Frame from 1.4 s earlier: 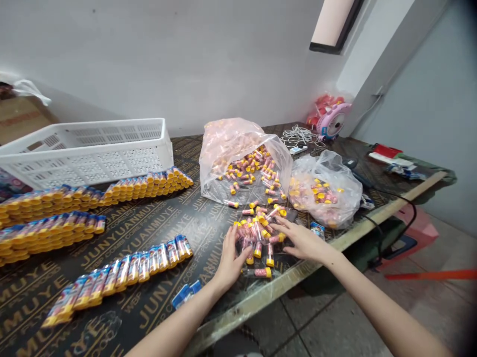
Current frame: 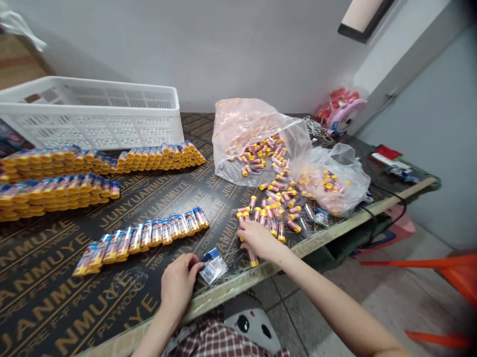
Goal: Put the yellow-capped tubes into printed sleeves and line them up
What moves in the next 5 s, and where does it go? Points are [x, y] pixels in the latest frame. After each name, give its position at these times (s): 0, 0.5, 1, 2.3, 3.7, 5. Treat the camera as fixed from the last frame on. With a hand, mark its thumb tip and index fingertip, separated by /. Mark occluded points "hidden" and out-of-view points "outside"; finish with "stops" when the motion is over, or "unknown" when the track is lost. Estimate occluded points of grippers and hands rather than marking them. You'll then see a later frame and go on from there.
yellow-capped tube: [243, 226] [244, 230] [215, 254] [200, 269] [214, 274] hidden
blue printed sleeve: [208, 260] [206, 259] [186, 253] [182, 259] [210, 265] hidden
left hand: [199, 262]/[198, 268] [199, 262]/[193, 268] [184, 254]/[180, 252] [169, 247]/[173, 258] [216, 260]/[213, 258] [241, 242]/[236, 243]
right hand: [241, 243]/[240, 241] [240, 234]/[232, 225] [228, 264]/[223, 253] [219, 277]/[206, 269] [223, 286]/[214, 242] [296, 194]/[299, 190]

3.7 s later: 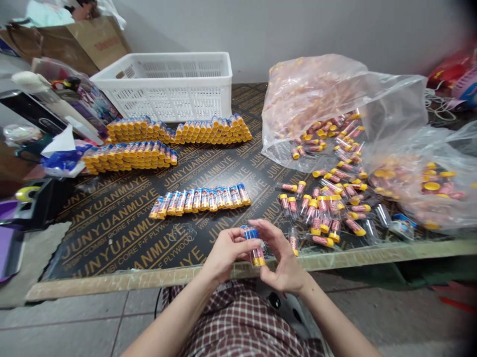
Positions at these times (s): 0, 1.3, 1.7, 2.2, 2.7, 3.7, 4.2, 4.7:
yellow-capped tube: hidden hidden hidden [291, 233] [307, 230] [270, 221] [268, 225] [269, 230]
clear plastic tube cover: hidden hidden hidden hidden hidden [287, 224] [294, 228] [280, 237]
left hand: [261, 239]/[256, 236] [287, 228]/[279, 228] [300, 244]/[295, 233] [301, 239]/[297, 231] [299, 228]/[307, 229] [265, 218]/[263, 216] [262, 220]/[260, 219] [266, 223]/[273, 225]
right hand: [263, 264]/[261, 221] [367, 188]/[372, 184] [357, 186]/[359, 182] [359, 180]/[361, 178] [307, 235]/[306, 227] [298, 238]/[291, 214] [287, 231]/[296, 222] [274, 235]/[265, 226]

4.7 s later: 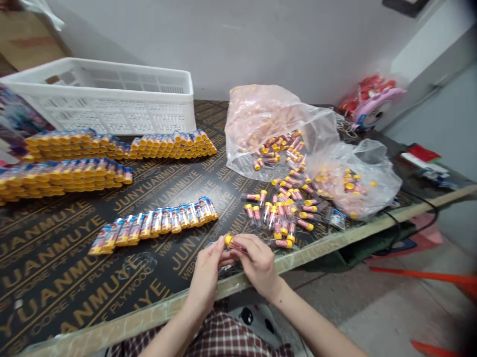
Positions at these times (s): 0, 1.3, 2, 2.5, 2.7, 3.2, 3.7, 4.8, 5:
yellow-capped tube: [234, 244] [220, 253] [219, 262] [235, 235] [237, 234] [233, 239] [223, 247] [218, 274] [217, 272]
blue printed sleeve: hidden hidden hidden [216, 252] [214, 252] [199, 245] [192, 244] [214, 262] [213, 260]
left hand: [229, 237]/[238, 238] [222, 245]/[220, 244] [206, 250]/[209, 251] [209, 253]/[207, 252] [207, 252]/[207, 254] [199, 243]/[194, 242] [186, 236]/[188, 242] [221, 260]/[218, 258] [220, 257]/[217, 256]
right hand: [240, 248]/[230, 240] [317, 184]/[329, 167] [226, 277]/[218, 237] [232, 243]/[233, 225] [240, 237]/[235, 228] [237, 248]/[238, 234] [232, 262]/[227, 245] [226, 283]/[217, 242] [223, 281]/[217, 239]

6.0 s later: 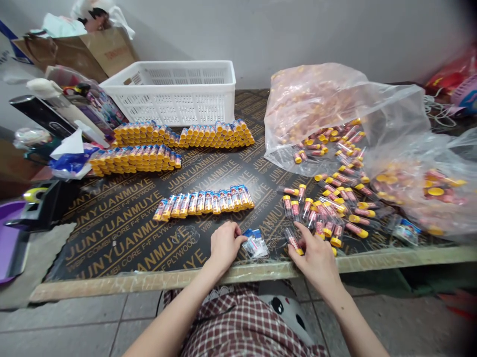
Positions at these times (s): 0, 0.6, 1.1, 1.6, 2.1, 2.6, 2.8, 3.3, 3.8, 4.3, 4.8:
yellow-capped tube: [294, 242] [286, 240] [284, 240] [273, 239] [255, 246] [262, 263] [265, 264] [264, 258] [226, 199] hidden hidden
blue printed sleeve: [249, 239] [249, 239] [249, 238] [241, 223] [245, 232] [259, 246] [261, 249] [259, 246] [225, 191] hidden hidden
yellow-capped tube: hidden hidden hidden hidden hidden hidden hidden hidden hidden [281, 206] [282, 228]
left hand: [245, 239]/[240, 239] [242, 237]/[241, 240] [245, 235]/[240, 238] [242, 221]/[239, 224] [240, 220]/[239, 224] [266, 247]/[264, 247] [268, 250]/[266, 250] [265, 247]/[262, 248] [235, 188]/[224, 184] [243, 236]/[239, 237] [242, 237]/[241, 239]
right hand: [292, 243]/[295, 223] [288, 241]/[288, 228] [286, 244]/[284, 238] [281, 252]/[280, 239] [272, 259]/[263, 246] [271, 267]/[270, 229] [273, 273]/[267, 232] [268, 272]/[266, 229] [284, 195]/[280, 192] [279, 210]/[274, 205] [281, 230]/[282, 223]

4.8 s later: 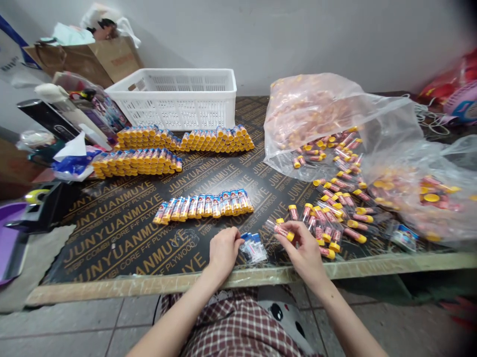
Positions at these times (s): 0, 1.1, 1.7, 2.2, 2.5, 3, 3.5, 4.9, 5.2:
yellow-capped tube: [281, 231] [263, 242] [259, 259] [261, 264] [260, 262] [216, 206] hidden hidden hidden
blue printed sleeve: [247, 241] [242, 230] [254, 245] [257, 251] [256, 250] [214, 198] hidden hidden hidden
yellow-capped tube: [281, 222] [281, 222] [281, 222] [281, 222] [281, 222] [281, 222] [282, 227] [291, 244] [278, 239]
left hand: [241, 240]/[240, 243] [237, 222]/[236, 229] [262, 247]/[262, 247] [265, 252]/[264, 251] [264, 251]/[263, 251] [228, 195]/[216, 190] [242, 238]/[236, 239] [240, 244]/[241, 246] [243, 240]/[239, 242]
right hand: [280, 233]/[281, 226] [275, 260]/[269, 245] [267, 269]/[266, 231] [269, 277]/[262, 234] [266, 275]/[261, 234] [275, 244]/[284, 213] [276, 230]/[279, 216] [280, 248]/[272, 241] [280, 246]/[273, 238]

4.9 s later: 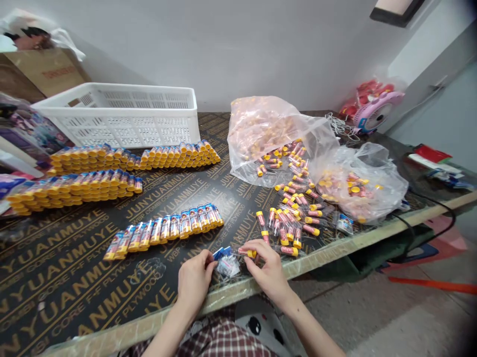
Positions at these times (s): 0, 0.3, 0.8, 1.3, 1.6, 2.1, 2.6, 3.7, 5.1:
yellow-capped tube: [248, 254] [241, 250] [233, 251] [231, 251] [218, 263] [221, 278] [221, 279] hidden hidden
blue printed sleeve: [221, 257] [221, 255] [208, 245] [207, 246] [211, 253] [222, 263] [222, 265] hidden hidden
yellow-capped tube: [261, 220] [261, 220] [261, 220] [261, 220] [261, 220] [261, 220] [261, 220] [255, 217] [250, 251]
blue printed sleeve: hidden hidden hidden hidden hidden hidden hidden [215, 262] [216, 251]
left hand: [212, 261]/[213, 264] [214, 256]/[209, 259] [208, 244]/[206, 247] [202, 239]/[203, 247] [203, 239]/[205, 246] [227, 262]/[226, 262] [228, 264]/[225, 265] [208, 243]/[203, 247] [215, 251]/[215, 255]
right hand: [248, 257]/[240, 252] [248, 255]/[242, 248] [245, 261]/[241, 249] [245, 263]/[238, 249] [238, 271]/[226, 260] [236, 286]/[226, 245] [237, 288]/[227, 245] [253, 219]/[252, 209] [242, 250]/[242, 242]

